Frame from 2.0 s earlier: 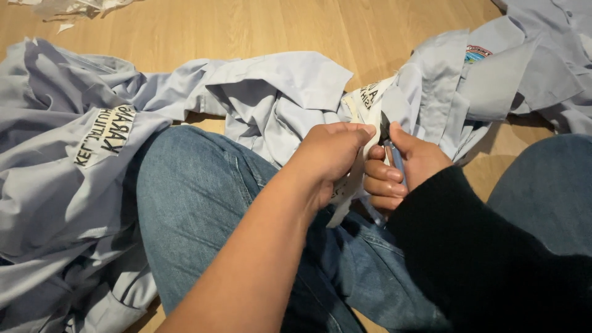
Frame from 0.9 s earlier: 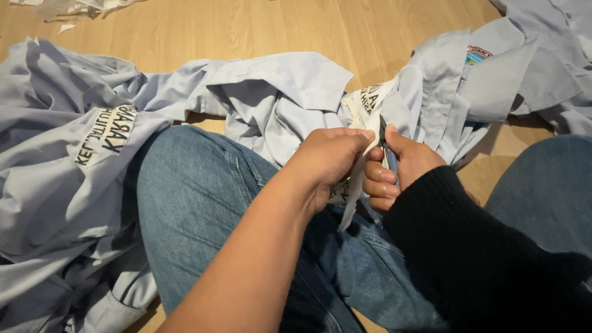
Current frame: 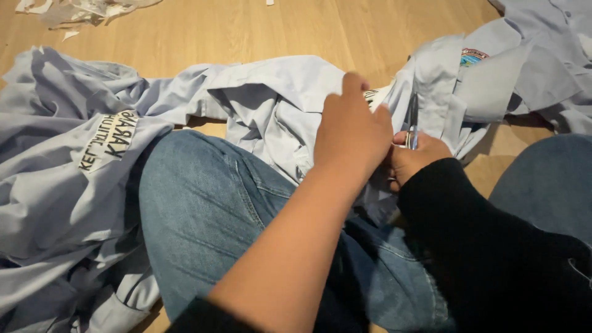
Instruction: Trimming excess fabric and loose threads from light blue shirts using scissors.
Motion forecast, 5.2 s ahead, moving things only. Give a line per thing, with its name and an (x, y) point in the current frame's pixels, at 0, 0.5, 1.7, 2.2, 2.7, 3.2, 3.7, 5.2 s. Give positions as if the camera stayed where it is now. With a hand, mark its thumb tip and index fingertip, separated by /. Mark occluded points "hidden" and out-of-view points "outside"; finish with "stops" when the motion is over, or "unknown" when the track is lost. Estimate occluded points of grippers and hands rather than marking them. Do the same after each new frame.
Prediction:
blue-handled thread snips: (413, 125) (443, 121) (440, 122) (453, 100) (439, 123) (432, 153) (396, 169) (380, 151)
left hand: (382, 109)/(364, 93) (382, 126)/(378, 136) (358, 102)/(359, 97) (369, 110)/(370, 112) (362, 152)/(363, 124) (355, 147)/(381, 123) (365, 137)/(368, 116) (366, 146)/(371, 120)
right hand: (378, 154)/(392, 146) (405, 113)/(414, 134) (387, 125)/(426, 130) (398, 123)/(435, 124) (385, 145)/(419, 149) (435, 100)/(417, 143) (403, 134)/(377, 180) (388, 127)/(365, 163)

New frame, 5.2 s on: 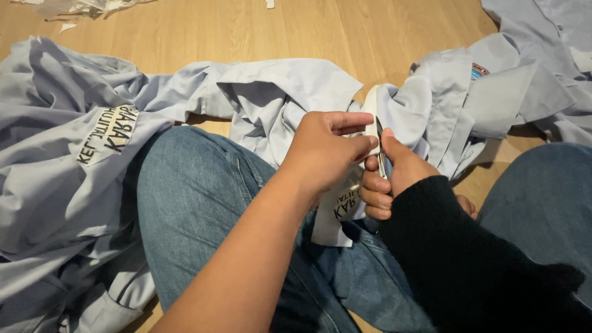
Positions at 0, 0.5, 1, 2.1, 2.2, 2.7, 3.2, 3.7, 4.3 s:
blue-handled thread snips: (382, 153) (382, 153) (383, 148) (385, 148) (385, 148) (384, 150) (384, 151) (439, 131) (425, 138)
left hand: (370, 147)/(374, 122) (368, 148)/(372, 126) (379, 130)/(376, 125) (384, 140)/(381, 134) (382, 141)/(377, 135) (381, 143)/(376, 137) (370, 145)/(367, 136) (369, 140)/(368, 140) (390, 128)/(376, 137)
right hand: (390, 130)/(367, 164) (391, 131)/(369, 165) (390, 127)/(370, 160) (392, 127)/(375, 161) (392, 127)/(375, 161) (390, 128)/(373, 161) (391, 132)/(376, 164) (458, 103)/(422, 140) (392, 161)/(411, 158)

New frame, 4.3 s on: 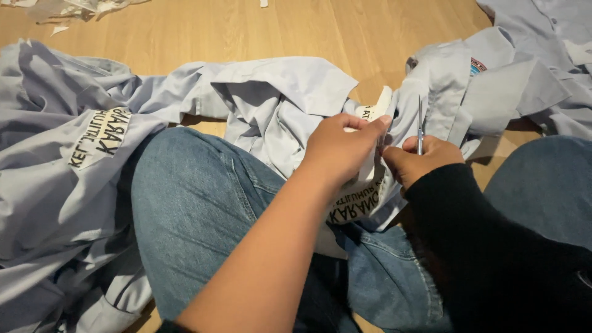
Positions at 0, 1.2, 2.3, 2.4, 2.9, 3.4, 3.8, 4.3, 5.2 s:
blue-handled thread snips: (421, 134) (377, 164) (379, 161) (378, 162) (381, 160) (378, 162) (377, 163) (378, 162) (379, 167)
left hand: (384, 124)/(371, 133) (356, 135)/(357, 132) (376, 147)/(373, 146) (378, 148)/(376, 148) (377, 143)/(376, 143) (377, 142)/(375, 143) (379, 143)/(377, 144) (373, 131)/(371, 135) (376, 131)/(377, 133)
right hand: (388, 157)/(407, 154) (382, 136)/(353, 177) (391, 141)/(363, 169) (388, 140)/(361, 172) (391, 144)/(367, 177) (388, 146)/(363, 183) (388, 146)/(362, 182) (388, 141)/(365, 172) (390, 143)/(367, 174)

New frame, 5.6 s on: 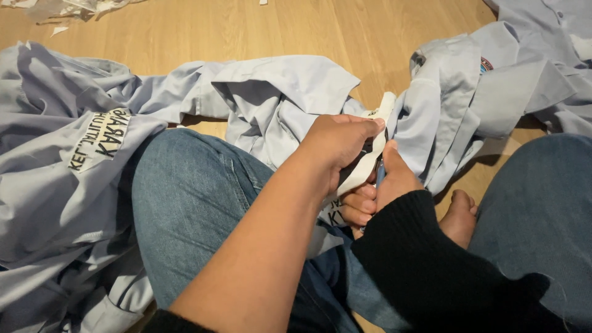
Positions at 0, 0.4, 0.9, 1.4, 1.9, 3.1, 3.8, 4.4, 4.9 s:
blue-handled thread snips: (380, 167) (381, 167) (379, 171) (385, 155) (382, 156) (399, 163) (400, 163) (401, 163) (407, 164)
left hand: (377, 131)/(377, 134) (379, 129)/(378, 137) (379, 123)/(370, 137) (384, 138)/(384, 139) (379, 137)/(380, 139) (375, 132)/(378, 135) (377, 133)/(381, 120) (378, 135)/(386, 130) (375, 132)/(379, 119)
right hand: (392, 141)/(372, 177) (389, 142)/(370, 174) (384, 138)/(370, 179) (392, 134)/(380, 169) (391, 136)/(372, 162) (402, 135)/(394, 178) (409, 134)/(389, 174) (412, 134)/(388, 175) (416, 135)/(393, 174)

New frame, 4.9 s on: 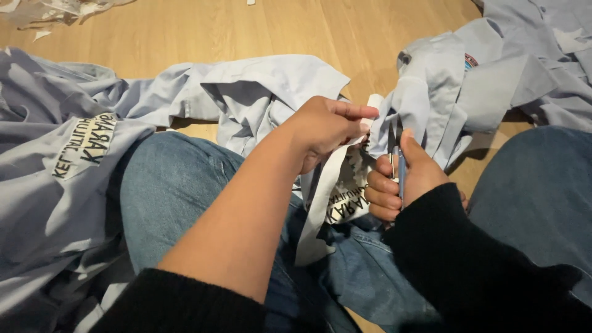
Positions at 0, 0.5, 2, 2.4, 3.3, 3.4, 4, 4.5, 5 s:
blue-handled thread snips: (398, 160) (380, 160) (370, 139) (367, 142) (371, 143) (373, 144) (387, 158) stops
left hand: (365, 129)/(369, 115) (358, 124)/(365, 108) (354, 124)/(367, 111) (358, 132)/(361, 114) (363, 114)/(361, 119) (371, 105)/(361, 116) (354, 112)/(359, 115) (351, 115)/(356, 120) (350, 117)/(354, 120)
right hand: (406, 131)/(384, 171) (390, 132)/(366, 174) (377, 119)/(366, 149) (371, 126)/(356, 155) (374, 129)/(361, 152) (379, 124)/(366, 154) (389, 130)/(377, 173) (387, 130)/(400, 184) (384, 130)/(400, 181)

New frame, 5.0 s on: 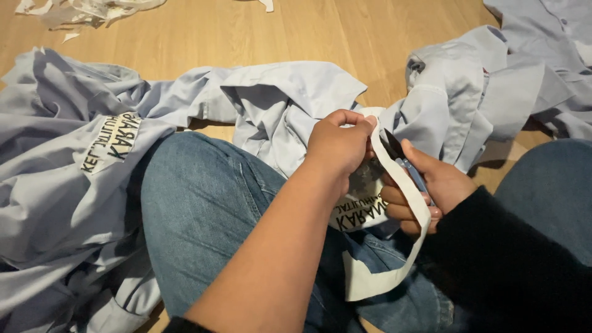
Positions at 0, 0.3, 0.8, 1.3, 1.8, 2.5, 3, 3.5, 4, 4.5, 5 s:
blue-handled thread snips: (405, 166) (399, 161) (392, 146) (391, 145) (390, 143) (390, 144) (391, 144) (389, 144) (389, 144) (390, 147) (397, 160)
left hand: (367, 124)/(371, 127) (364, 126)/(370, 125) (367, 126)/(372, 126) (370, 127)/(374, 127) (373, 129)/(376, 129) (372, 132)/(374, 133) (374, 129)/(375, 130) (373, 139)/(377, 139) (373, 143)/(378, 139) (370, 142)/(375, 140) (372, 149)/(379, 149)
right hand: (402, 138)/(417, 188) (400, 134)/(405, 189) (397, 128)/(392, 178) (399, 132)/(392, 180) (395, 134)/(394, 183) (398, 137)/(391, 183) (397, 137)/(395, 184) (391, 136)/(394, 183) (391, 137)/(395, 181) (388, 140)/(400, 185) (393, 133)/(398, 179)

